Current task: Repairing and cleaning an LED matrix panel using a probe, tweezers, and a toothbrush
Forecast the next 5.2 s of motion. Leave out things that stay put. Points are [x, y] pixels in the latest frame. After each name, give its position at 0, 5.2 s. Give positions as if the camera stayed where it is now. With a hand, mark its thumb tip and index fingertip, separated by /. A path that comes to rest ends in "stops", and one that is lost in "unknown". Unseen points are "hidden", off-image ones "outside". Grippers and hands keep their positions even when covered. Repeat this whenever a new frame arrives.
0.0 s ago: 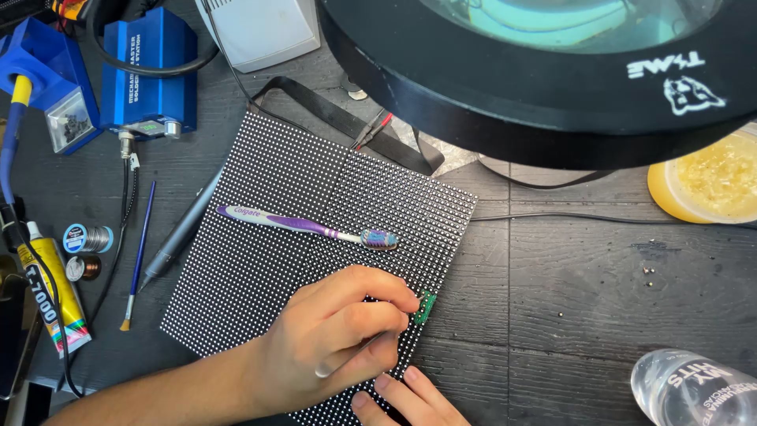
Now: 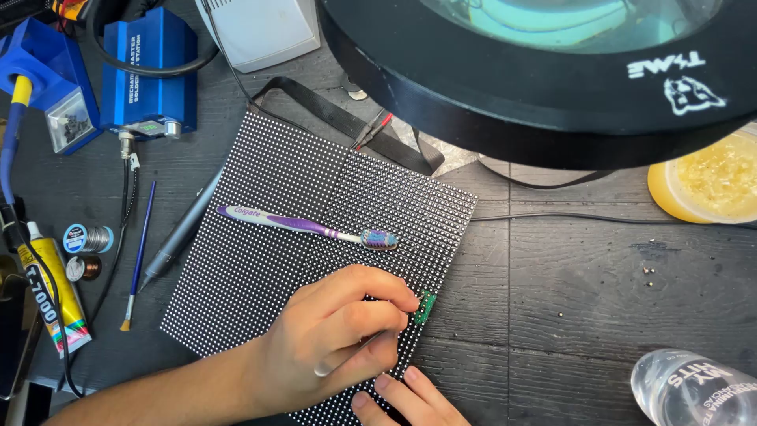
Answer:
metal tweezers: [358, 343] [402, 359]
left hand: [398, 328]/[397, 325] [422, 340]/[423, 341]

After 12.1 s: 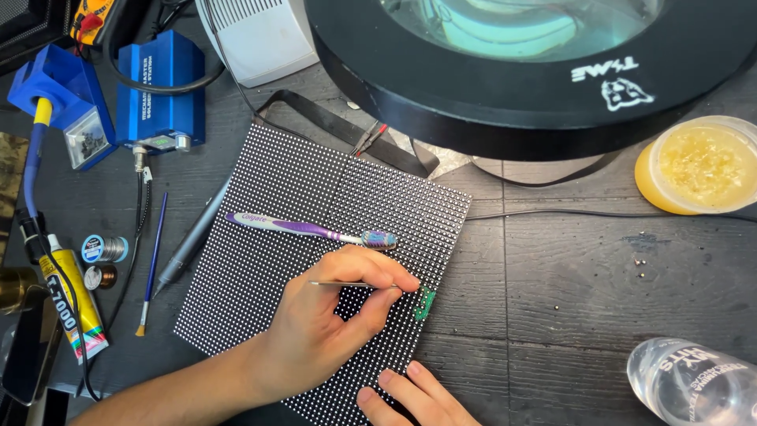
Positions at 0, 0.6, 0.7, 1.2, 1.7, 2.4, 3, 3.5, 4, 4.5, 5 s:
metal tweezers: [362, 284] [361, 290] [361, 289] [359, 291] [348, 296] [345, 298] [343, 292] stops
left hand: [393, 294]/[385, 281] [391, 301]/[386, 292] [391, 299]/[385, 290] [388, 300]/[382, 289] [374, 302]/[376, 293] [373, 306]/[373, 298] [371, 302]/[371, 293] stops
right hand: outside/[359, 396] outside/[359, 398] outside/[358, 399] [362, 425]/[363, 394] outside/[361, 399] outside/[354, 405] outside/[350, 411] outside/[349, 416] stops

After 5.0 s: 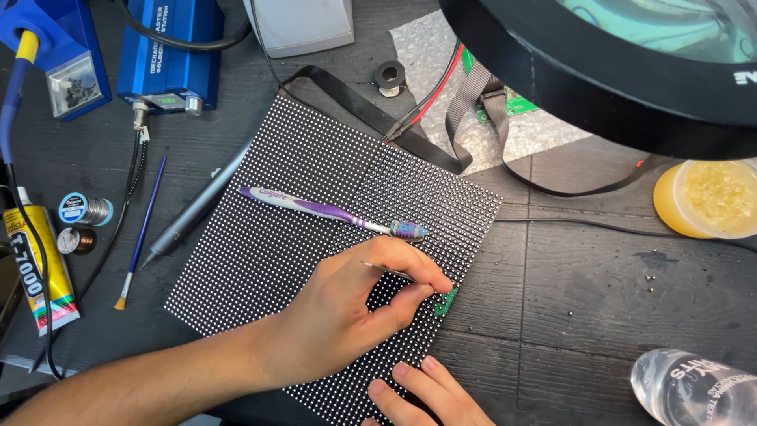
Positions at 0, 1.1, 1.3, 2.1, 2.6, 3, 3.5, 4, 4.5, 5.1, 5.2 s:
metal tweezers: [399, 273] [404, 310] [412, 333] [436, 356] [438, 359] [441, 360] [443, 362] [440, 363] [429, 359] [407, 328] [403, 324]
left hand: [424, 290]/[432, 276] [436, 305]/[436, 301] [444, 319]/[445, 314] [455, 328]/[464, 326] [457, 330]/[465, 327] [461, 330]/[470, 327] [463, 327]/[472, 330] [459, 330]/[467, 327] [455, 341]/[462, 325] [440, 316]/[445, 319] [434, 312]/[443, 317]
right hand: [376, 424]/[361, 407] [369, 422]/[373, 387] outside/[365, 399] [398, 424]/[367, 388] [396, 423]/[365, 389] [397, 424]/[366, 389] [399, 417]/[371, 392] [399, 425]/[365, 386] [401, 424]/[373, 388] outside/[367, 402] [370, 420]/[381, 384]

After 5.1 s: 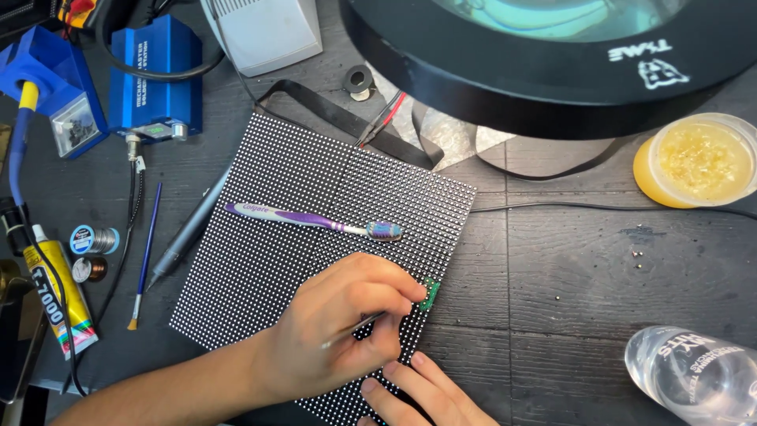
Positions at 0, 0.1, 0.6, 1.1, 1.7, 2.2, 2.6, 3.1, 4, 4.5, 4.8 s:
purple and white toothbrush: [313, 219] [313, 219] [313, 219] [313, 219] [313, 219] [313, 219] [312, 215] [337, 283] [341, 233] [343, 235] [318, 204]
metal tweezers: [364, 323] [361, 320] [344, 305] outside hidden hidden hidden [236, 248] stops
left hand: [399, 309]/[400, 312] [395, 306]/[398, 310] [385, 303]/[383, 304] outside [253, 202]/[259, 200] [266, 274]/[258, 249] [264, 236]/[247, 231] [292, 305]/[296, 290] [295, 250]/[302, 238] [302, 257]/[302, 246] [273, 224]/[266, 208]
right hand: [371, 425]/[353, 398] [359, 415]/[365, 379] [367, 425]/[351, 420] [440, 412]/[435, 408] outside outside outside outside outside stops

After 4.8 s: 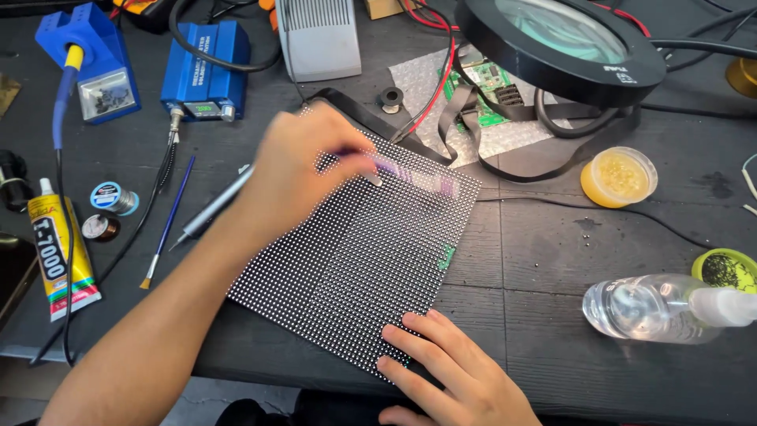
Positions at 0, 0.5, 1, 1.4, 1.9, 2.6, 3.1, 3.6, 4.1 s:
purple and white toothbrush: [390, 168] [353, 139] [362, 149] stops
metal tweezers: [369, 176] [369, 176] [343, 176] [356, 192] [389, 179] [425, 272] [424, 276] [447, 268] [457, 281]
left hand: [377, 166]/[374, 154] [333, 149]/[338, 146] [342, 164]/[340, 162] [346, 185]/[349, 178] [386, 195]/[379, 196] [430, 308]/[430, 292] [422, 300]/[432, 294] [439, 300]/[451, 287] [444, 306]/[464, 293]
right hand: [375, 414]/[383, 361] [374, 422]/[382, 368] [374, 420]/[382, 367] [387, 405]/[383, 363] [437, 394]/[451, 384] [414, 417]/[438, 388] [414, 411]/[441, 383] [417, 378]/[448, 300] [420, 376]/[446, 296]

